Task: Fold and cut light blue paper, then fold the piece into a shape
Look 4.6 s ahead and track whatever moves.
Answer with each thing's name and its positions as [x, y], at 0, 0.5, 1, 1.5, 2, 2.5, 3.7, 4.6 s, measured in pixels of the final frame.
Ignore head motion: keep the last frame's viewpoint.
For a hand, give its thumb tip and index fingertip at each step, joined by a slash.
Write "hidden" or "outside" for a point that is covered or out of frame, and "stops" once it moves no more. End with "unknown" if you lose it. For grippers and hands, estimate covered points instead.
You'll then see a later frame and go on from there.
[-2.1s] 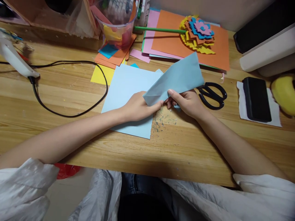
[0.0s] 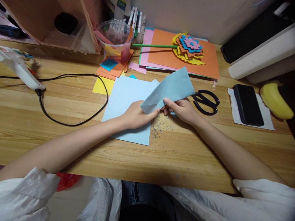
folded light blue paper: [169, 91] [169, 90] [169, 90] [170, 90] [170, 89] [170, 89] [170, 91] [175, 95]
left hand: [160, 109]/[161, 111] [159, 110]/[160, 112] [160, 110]/[161, 110] [160, 109]/[161, 112] [160, 110]/[163, 110] [161, 110]/[162, 111] [160, 110]/[161, 112] [161, 106]/[157, 117]

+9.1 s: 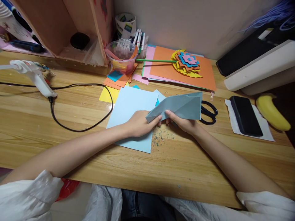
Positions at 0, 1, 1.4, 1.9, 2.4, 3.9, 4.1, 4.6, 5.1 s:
right hand: [165, 111]/[169, 122] [173, 103]/[175, 116] [164, 114]/[169, 125] [162, 117]/[162, 126] [162, 116]/[160, 128] [163, 115]/[165, 125] stops

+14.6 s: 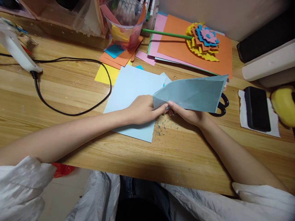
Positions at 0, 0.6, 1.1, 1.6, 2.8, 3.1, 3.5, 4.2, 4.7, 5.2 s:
right hand: [168, 102]/[171, 115] [167, 103]/[171, 114] [168, 102]/[171, 115] [168, 102]/[171, 114] [168, 102]/[172, 115] [168, 102]/[170, 114] [168, 102]/[171, 114] [168, 102]/[171, 114] [167, 102]/[172, 114] [173, 97]/[170, 112]

